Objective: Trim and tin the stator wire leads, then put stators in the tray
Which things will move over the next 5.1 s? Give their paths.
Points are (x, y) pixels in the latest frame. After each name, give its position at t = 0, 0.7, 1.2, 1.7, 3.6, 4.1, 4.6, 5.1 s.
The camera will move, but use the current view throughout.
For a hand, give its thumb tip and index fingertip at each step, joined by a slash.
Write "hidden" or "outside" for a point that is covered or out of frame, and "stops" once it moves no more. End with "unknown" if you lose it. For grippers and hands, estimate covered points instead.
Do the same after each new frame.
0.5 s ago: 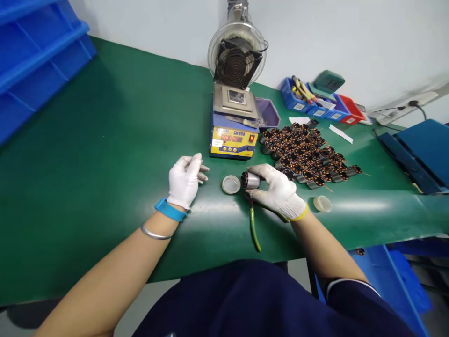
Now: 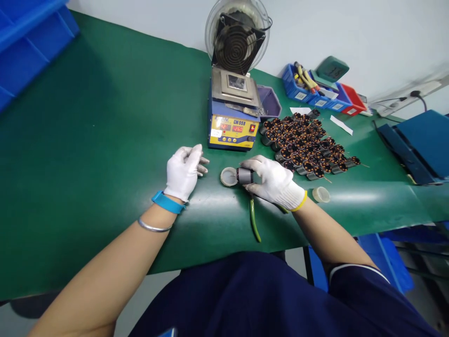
copper-wound stator: (246, 175) (244, 171) (263, 44) (259, 41) hidden hidden hidden hidden
copper-wound stator: hidden hidden (292, 166) (292, 166) (310, 168) (268, 204) (238, 186) (237, 208)
left hand: (201, 144)/(199, 154) (220, 155)/(213, 159) (230, 169)/(225, 167) (227, 163)/(220, 165) (222, 150)/(212, 155) (246, 170)/(246, 188) (215, 167)/(238, 186) (225, 179)/(230, 176)
right hand: (248, 184)/(240, 165) (239, 169)/(242, 172) (265, 38)/(267, 38) (253, 55)/(260, 49) (291, 182)/(297, 158) (262, 209)/(253, 182) (245, 197)/(240, 186) (238, 203)/(234, 197)

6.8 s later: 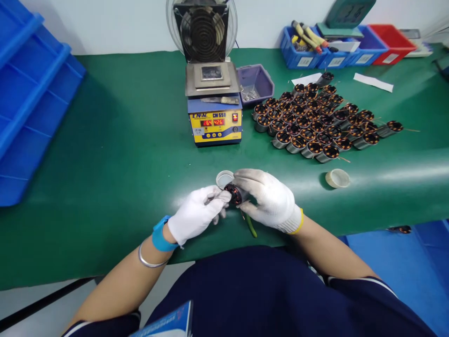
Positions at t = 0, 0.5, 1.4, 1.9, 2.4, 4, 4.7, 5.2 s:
copper-wound stator: (235, 195) (233, 199) (243, 174) (237, 172) (214, 30) (423, 258) (375, 232) (375, 232)
copper-wound stator: (328, 154) (328, 154) (328, 154) (328, 154) (328, 154) (328, 154) (338, 155) (303, 174)
left hand: (237, 197)/(224, 206) (209, 184)/(208, 198) (191, 158)/(192, 164) (197, 162)/(198, 164) (198, 158)/(198, 162) (209, 161)/(205, 162) (208, 162)/(202, 162) (199, 169)/(202, 169)
right hand: (244, 199)/(228, 181) (238, 205)/(230, 189) (239, 186)/(237, 164) (235, 173)/(231, 168) (203, 26)/(208, 35) (403, 243)/(402, 247) (328, 162)/(336, 149) (290, 185)/(295, 179)

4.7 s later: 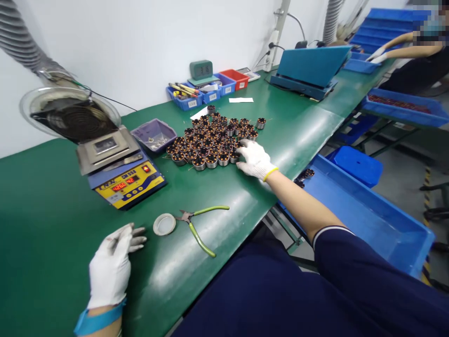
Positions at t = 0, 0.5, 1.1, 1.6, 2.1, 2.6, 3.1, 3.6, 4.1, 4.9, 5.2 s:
copper-wound stator: (241, 155) (208, 189) (115, 265) (131, 276) (132, 282) (140, 272) (152, 260) (158, 244) (166, 237) (167, 217) (170, 217)
left hand: (134, 223)/(133, 225) (104, 244)/(122, 236) (77, 256)/(128, 247) unknown
right hand: (239, 163)/(239, 152) (206, 201)/(207, 194) (130, 282)/(131, 263) (127, 261)/(135, 255) (119, 270)/(133, 264) (167, 257)/(137, 239) (170, 261)/(140, 250) (171, 249)/(148, 232) (173, 246)/(158, 226) (174, 226)/(162, 208) (168, 220)/(166, 214)

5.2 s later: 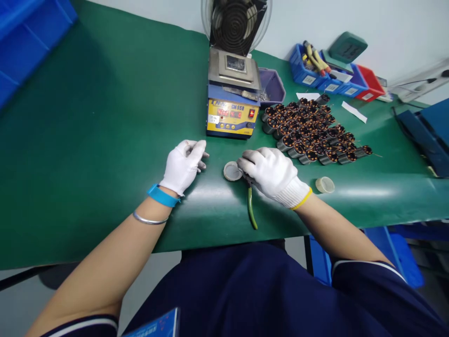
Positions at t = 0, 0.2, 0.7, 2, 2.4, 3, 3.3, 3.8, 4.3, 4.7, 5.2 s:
copper-wound stator: (247, 168) (248, 167) (258, 20) (415, 190) (357, 254) (345, 243) stops
copper-wound stator: (308, 157) (308, 157) (308, 157) (308, 157) (308, 157) (308, 157) (312, 165) (235, 169) (236, 206) (235, 204) (229, 181)
left hand: (204, 141)/(202, 149) (206, 142)/(203, 149) (210, 140)/(204, 146) (214, 148)/(209, 149) (208, 154)/(211, 147) (220, 151)/(211, 150) (216, 144)/(208, 148) (233, 165)/(234, 173) (213, 146)/(220, 175) (221, 153)/(218, 177) (253, 185)/(243, 172)
right hand: (245, 169)/(239, 162) (249, 165)/(241, 156) (254, 50)/(248, 49) (395, 193)/(396, 178) (353, 245)/(353, 248) (305, 168)/(316, 154) (301, 169)/(303, 165) (247, 182)/(253, 167) (240, 183)/(238, 185) (239, 185)/(237, 188) (250, 197)/(257, 168)

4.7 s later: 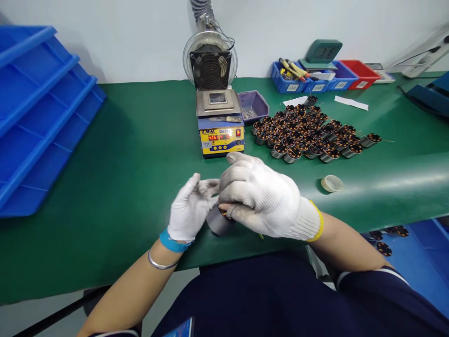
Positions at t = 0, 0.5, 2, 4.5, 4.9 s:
copper-wound stator: (220, 218) (218, 198) (246, 197) (221, 67) (224, 69)
left hand: (205, 176)/(208, 196) (237, 199)/(234, 187) (224, 187)/(219, 200) (211, 171)/(208, 176) (212, 171)/(209, 176)
right hand: (222, 201)/(222, 204) (238, 210)/(238, 183) (244, 205)/(241, 185) (220, 75)/(230, 71) (219, 73)/(231, 79)

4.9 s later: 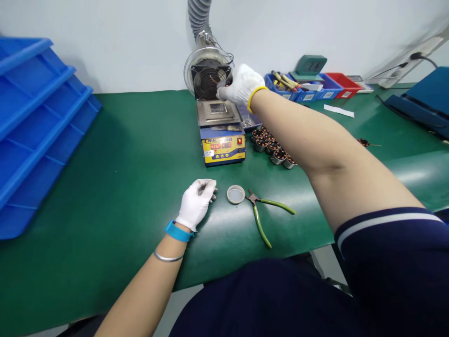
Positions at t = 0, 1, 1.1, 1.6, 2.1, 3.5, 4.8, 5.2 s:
copper-wound stator: (227, 82) (399, 268) (399, 254) (394, 255) stops
copper-wound stator: (289, 162) (289, 162) (289, 162) (292, 160) hidden (229, 223) (247, 210) (253, 201)
left hand: (218, 180)/(213, 184) (220, 188)/(218, 183) (225, 186)/(220, 183) (224, 183)/(217, 184) unknown
right hand: (221, 86)/(233, 91) (394, 259)/(397, 263) (389, 245)/(418, 249) (290, 166)/(291, 161) (231, 222)/(229, 198) (236, 220)/(238, 223) (249, 215)/(240, 197) (250, 206)/(248, 189)

